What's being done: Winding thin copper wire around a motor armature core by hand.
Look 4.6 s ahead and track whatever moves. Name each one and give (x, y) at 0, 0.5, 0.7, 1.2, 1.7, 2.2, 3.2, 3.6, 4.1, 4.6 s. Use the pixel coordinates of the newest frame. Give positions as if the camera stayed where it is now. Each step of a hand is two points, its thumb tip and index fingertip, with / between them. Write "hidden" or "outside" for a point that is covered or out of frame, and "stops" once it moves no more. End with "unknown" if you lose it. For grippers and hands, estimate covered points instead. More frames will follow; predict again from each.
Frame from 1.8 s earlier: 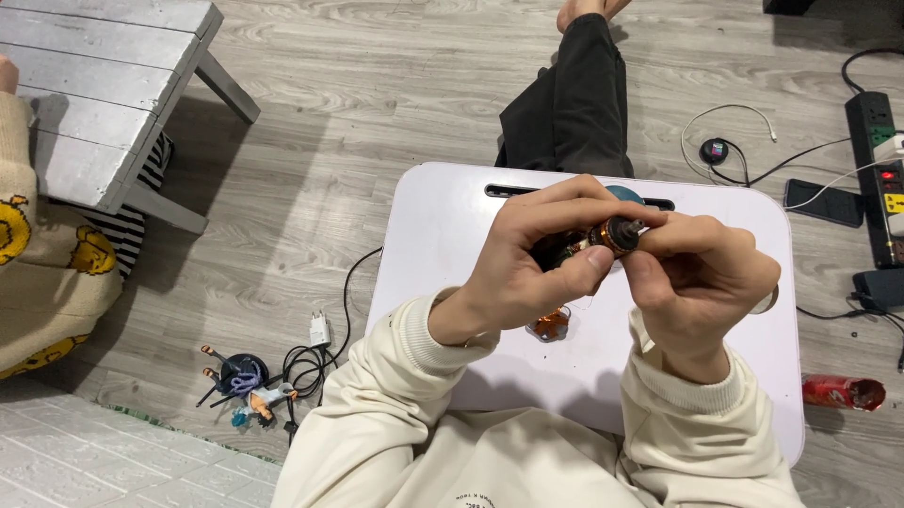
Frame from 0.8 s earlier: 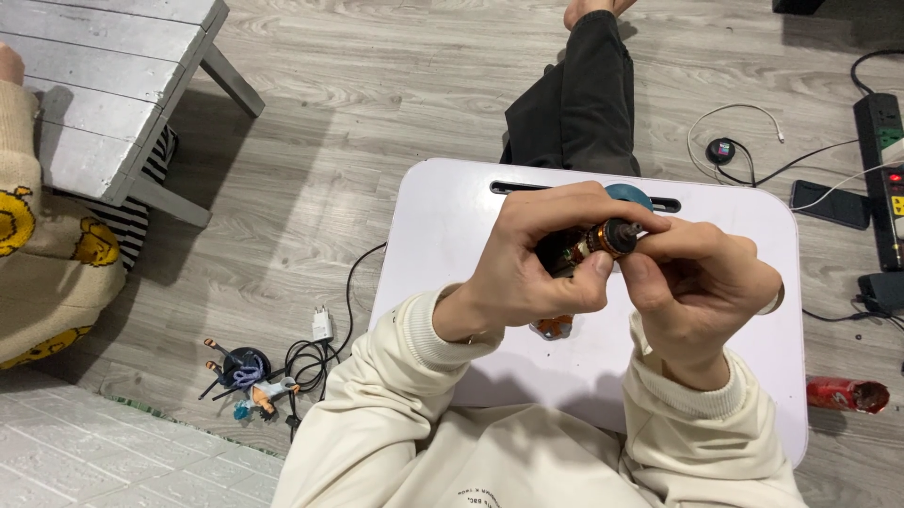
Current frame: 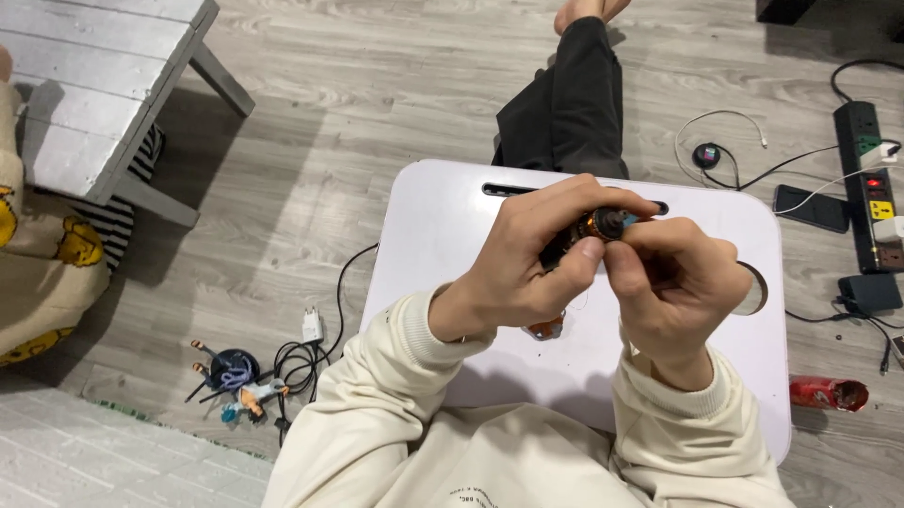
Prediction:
black motor armature with copper windings: (589, 229) (588, 237) (587, 236) (592, 244) (614, 214) (584, 222) (606, 219) (586, 232) (588, 233) (602, 218)
left hand: (596, 254)/(644, 214) (591, 268)/(649, 220) (593, 266)/(647, 220) (596, 272)/(657, 210) (612, 241)/(646, 167) (590, 247)/(622, 200) (605, 240)/(653, 179) (593, 261)/(636, 212) (587, 267)/(644, 212) (595, 229)/(650, 178)
right hand: (611, 248)/(624, 254) (619, 256)/(628, 260) (619, 256)/(626, 259) (618, 265)/(628, 259) (640, 232)/(651, 234) (619, 243)/(630, 238) (630, 243)/(638, 245) (619, 250)/(627, 254) (619, 251)/(628, 253) (619, 239)/(628, 240)

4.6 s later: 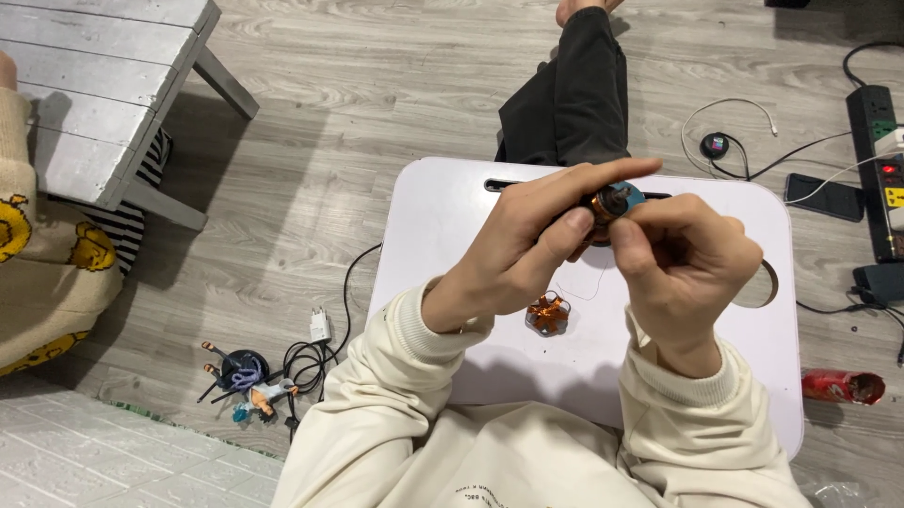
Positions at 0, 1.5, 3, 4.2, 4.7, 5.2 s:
black motor armature with copper windings: (600, 209) (582, 220) (574, 228) (601, 220) (589, 226) (590, 227)
left hand: (592, 220)/(648, 166) (594, 242)/(646, 205) (592, 264)/(635, 215) (601, 250)/(647, 190) (594, 252)/(634, 215) (597, 253)/(638, 217)
right hand: (620, 230)/(629, 231) (606, 244)/(615, 244) (603, 247)/(612, 247) (622, 245)/(632, 244) (619, 250)/(628, 252) (618, 251)/(629, 252)

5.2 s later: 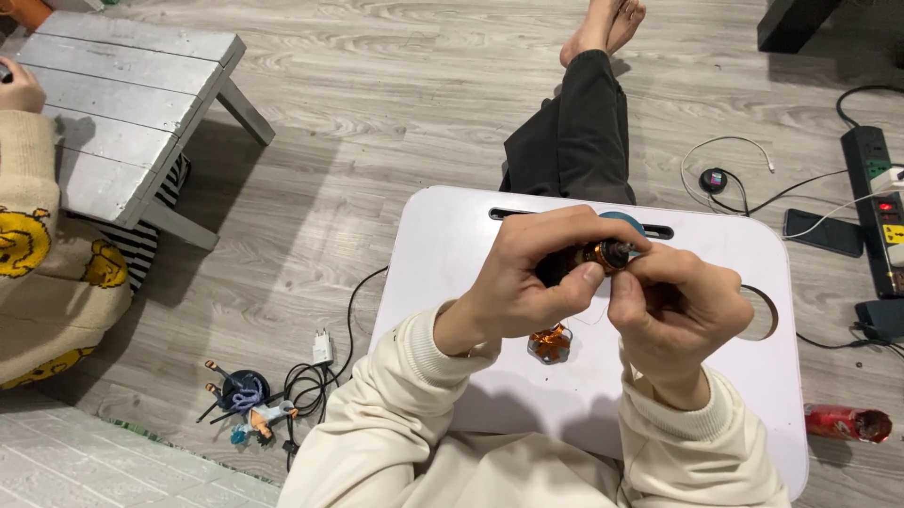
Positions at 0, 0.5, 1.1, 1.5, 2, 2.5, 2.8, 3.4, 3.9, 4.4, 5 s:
black motor armature with copper windings: (590, 257) (596, 253) (596, 245) (591, 248) (590, 250) (586, 250) (593, 242) (595, 247) (583, 255) (616, 248) (596, 256)
left hand: (597, 282)/(636, 249) (610, 285)/(653, 226) (610, 273)/(646, 226) (597, 271)/(634, 242) (596, 274)/(642, 242) (602, 277)/(638, 243) (611, 260)/(643, 235) (601, 271)/(642, 216) (598, 285)/(637, 239) (607, 273)/(652, 219) (607, 285)/(649, 225)

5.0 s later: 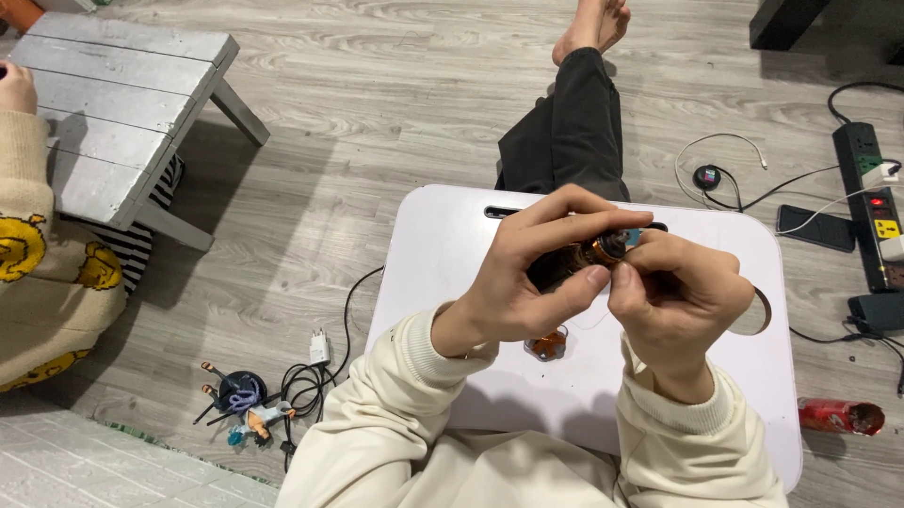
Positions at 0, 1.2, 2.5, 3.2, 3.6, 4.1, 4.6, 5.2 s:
thin copper wire strand: hidden (601, 321) (606, 318) (611, 317) (612, 306) (610, 306) (608, 306) (601, 312)
left hand: (599, 283)/(639, 223) (606, 300)/(637, 226) (614, 280)/(638, 219) (610, 275)/(641, 222) (610, 298)/(646, 236) (616, 296)/(620, 243) (604, 264)/(636, 222) (585, 294)/(621, 252)
right hand: (617, 276)/(624, 276) (621, 277)/(627, 275) (632, 272)/(642, 272) (637, 274)/(645, 276) (628, 281)/(638, 275) (634, 270)/(645, 266) (629, 271)/(635, 262) (606, 286)/(615, 271)

